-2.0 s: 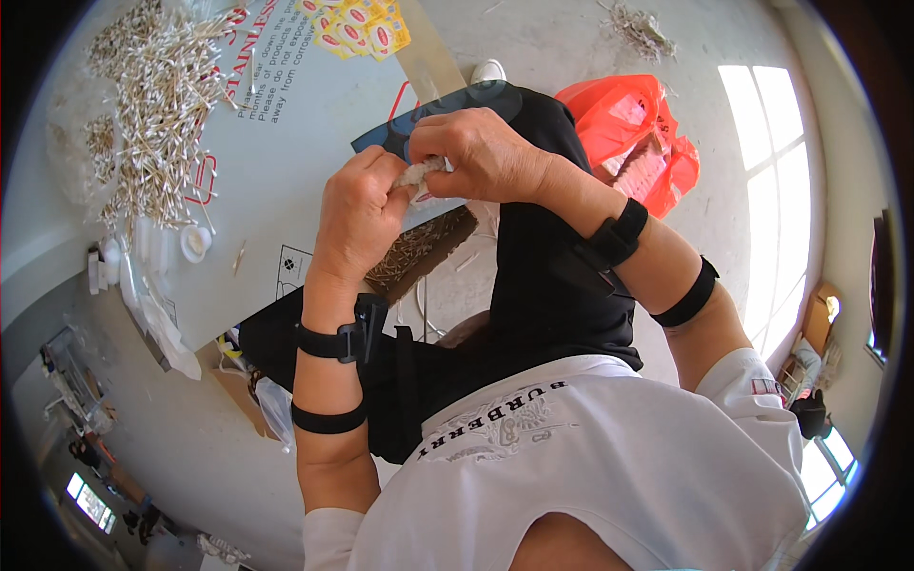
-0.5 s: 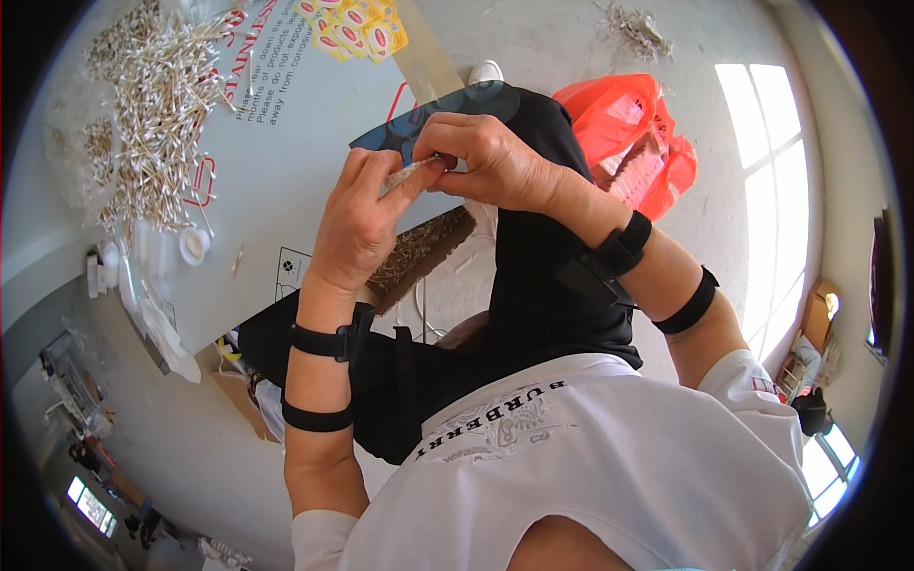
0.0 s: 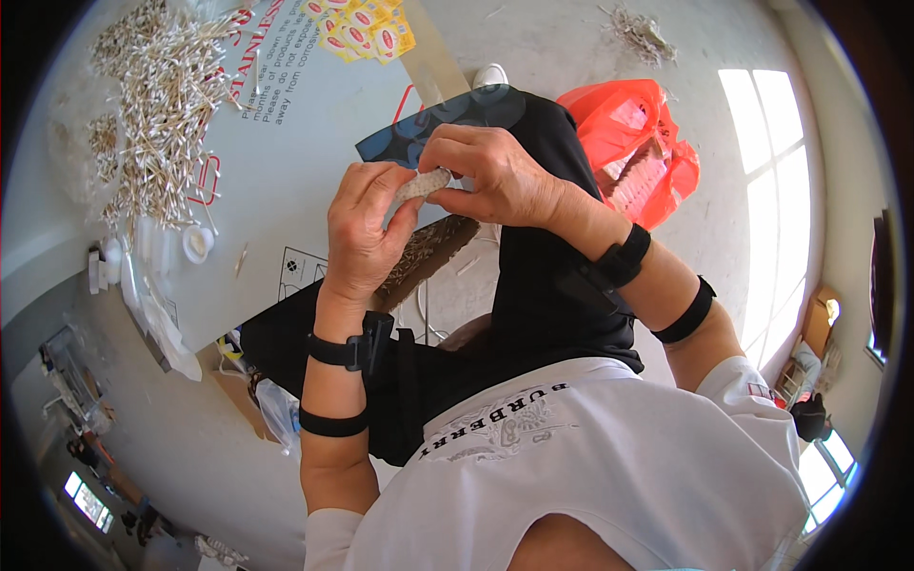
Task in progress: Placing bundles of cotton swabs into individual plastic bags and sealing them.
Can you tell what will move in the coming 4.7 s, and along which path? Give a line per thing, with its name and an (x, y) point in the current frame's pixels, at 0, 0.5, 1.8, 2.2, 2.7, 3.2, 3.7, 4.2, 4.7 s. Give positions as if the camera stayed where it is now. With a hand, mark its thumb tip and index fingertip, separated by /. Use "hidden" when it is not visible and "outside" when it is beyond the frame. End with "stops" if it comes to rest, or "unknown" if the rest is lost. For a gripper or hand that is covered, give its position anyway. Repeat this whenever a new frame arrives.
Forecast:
small clear bag of cotton swabs: (421, 186) (423, 188) (413, 147) (411, 155) (413, 179) (440, 243) (447, 251) (456, 261) (402, 284)
left hand: (413, 197)/(411, 173) (404, 197)/(408, 182) (437, 223)/(428, 156) (417, 223)/(399, 160) (408, 214)/(411, 198) (413, 247)/(407, 249) (400, 290)/(381, 291) (308, 333)/(300, 343) (359, 263)/(354, 242)
right hand: (438, 196)/(432, 171) (441, 193)/(439, 175) (475, 178)/(447, 148) (461, 176)/(467, 154) (441, 172)/(443, 163) (436, 241)/(426, 241) (399, 269)/(404, 280) (489, 227)/(503, 231) (408, 230)/(425, 223)

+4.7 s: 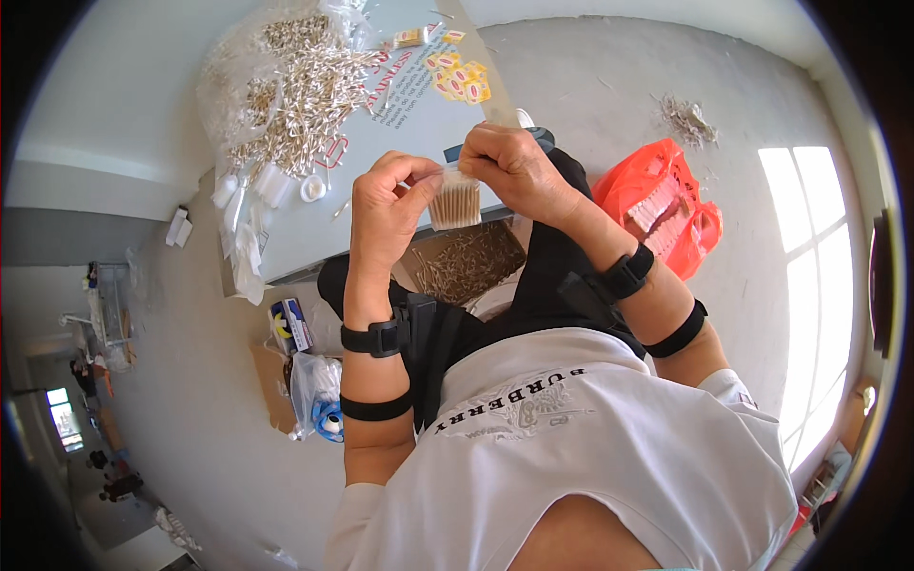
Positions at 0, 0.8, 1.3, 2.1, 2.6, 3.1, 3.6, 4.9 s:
small clear bag of cotton swabs: (454, 200) (464, 173) (466, 185) (473, 196) stops
left hand: (433, 179)/(433, 169) (449, 175)/(444, 171) (467, 195)/(461, 176) (461, 197)/(459, 192) (471, 197)/(462, 188) (474, 195)/(467, 191) (457, 196)/(466, 186) (467, 195)/(464, 188)
right hand: (464, 164)/(474, 164) (472, 191)/(461, 155) (476, 192)/(472, 174) (481, 195)/(478, 181) stops

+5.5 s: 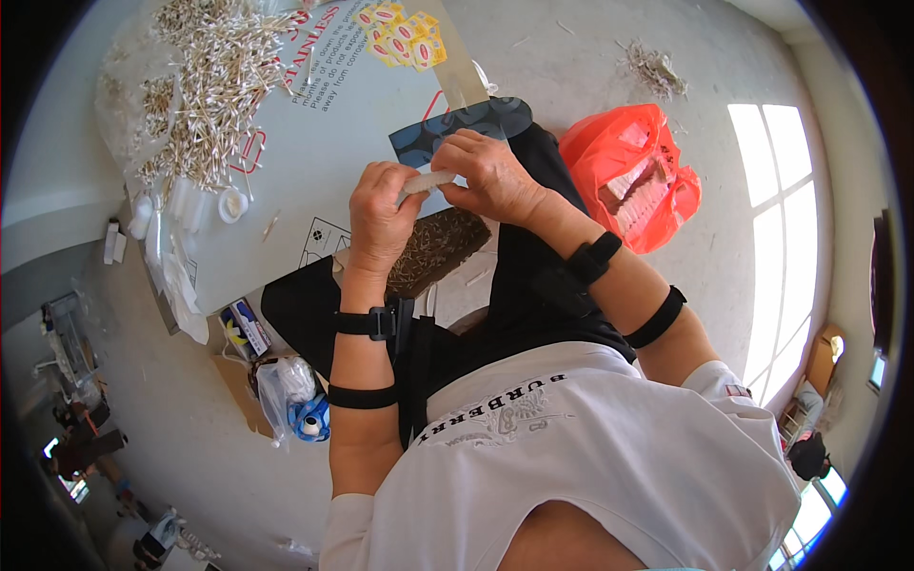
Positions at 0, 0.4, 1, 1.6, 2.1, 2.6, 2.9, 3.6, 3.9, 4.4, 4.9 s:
small clear bag of cotton swabs: (427, 181) (428, 182) (423, 164) (421, 160) (429, 163) (441, 166) (438, 161) (439, 159) (438, 155) (437, 150) (441, 148)
left hand: (422, 190)/(415, 177) (424, 188)/(412, 182) (391, 171)/(374, 150) (449, 223)/(426, 166) (412, 194)/(410, 154) (435, 182)/(433, 152) (434, 173)/(429, 146) (429, 164)/(427, 155) (430, 160)/(425, 153) (435, 164)/(430, 140) (442, 158)/(436, 145)
right hand: (447, 183)/(443, 171) (448, 185)/(444, 172) (449, 150)/(449, 124) (454, 174)/(457, 161) (438, 159)/(448, 137) (451, 152)/(446, 141) (458, 170)/(444, 143) (445, 169)/(444, 151) (450, 159)/(445, 145) (452, 160)/(449, 136) (451, 153)/(451, 140)

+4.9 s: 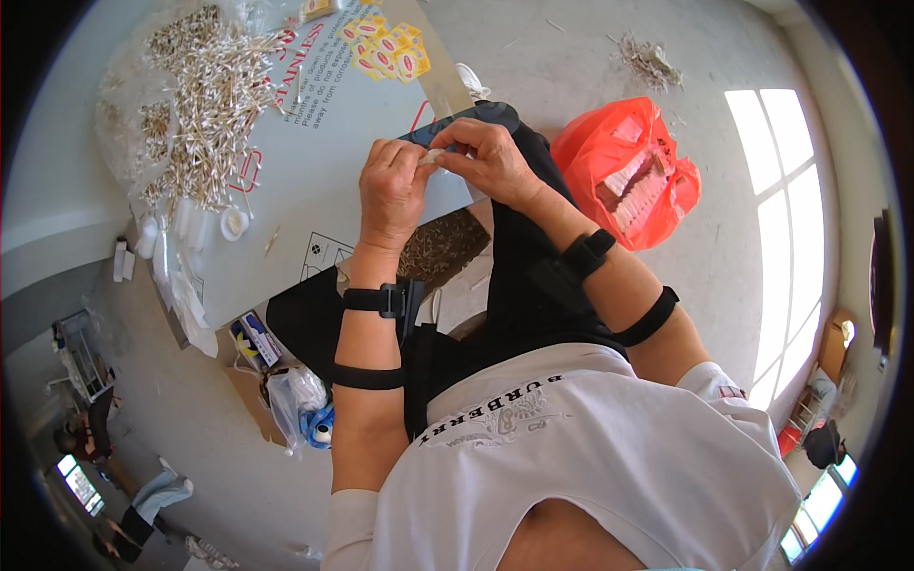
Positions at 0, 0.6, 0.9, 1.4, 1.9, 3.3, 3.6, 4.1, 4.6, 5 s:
left hand: (432, 167)/(424, 156) (430, 159)/(426, 158) (411, 165)/(421, 157) (405, 169)/(418, 156) (422, 180)/(417, 166) (410, 176)/(412, 163) (408, 181)/(412, 163) (407, 178)/(410, 158) (408, 182)/(412, 163) (420, 174)/(418, 164)

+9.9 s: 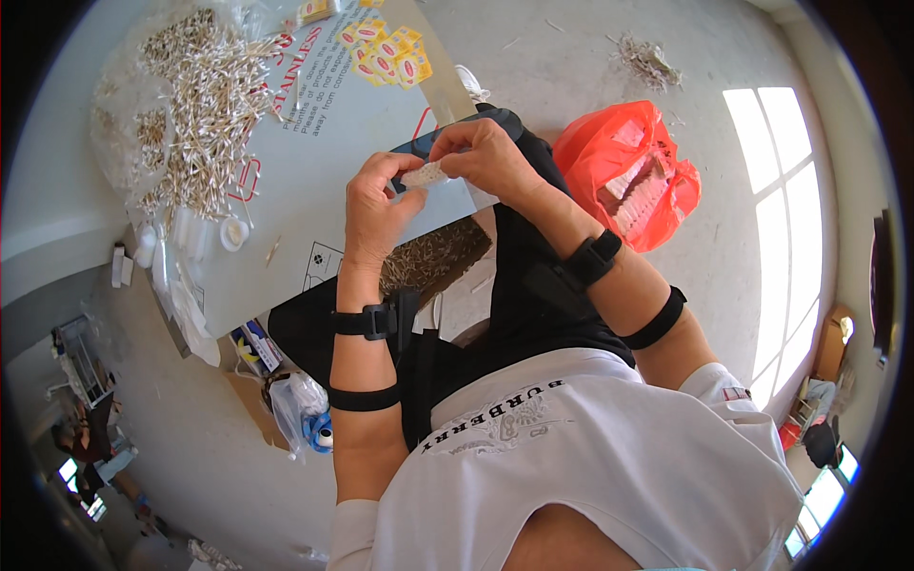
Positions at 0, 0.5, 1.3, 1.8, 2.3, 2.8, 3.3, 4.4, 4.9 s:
small clear bag of cotton swabs: (424, 174) (432, 176) (422, 169) (425, 171) (424, 176) (434, 174) (435, 175) (430, 184) (437, 188)
left hand: (418, 188)/(418, 169) (431, 183)/(424, 173) (402, 181)/(403, 154) (415, 169)/(415, 166) (416, 188)/(413, 164) (431, 185)/(426, 168) (428, 184)/(428, 169) (423, 194)/(418, 175) (435, 202)/(427, 173)
right hand: (443, 167)/(438, 165) (443, 183)/(433, 168) (443, 170)/(430, 152) (433, 166)/(440, 164) (449, 171)/(435, 162) (443, 175)/(433, 167) (442, 179)/(441, 172) (453, 188)/(444, 172) (459, 197)/(449, 172)

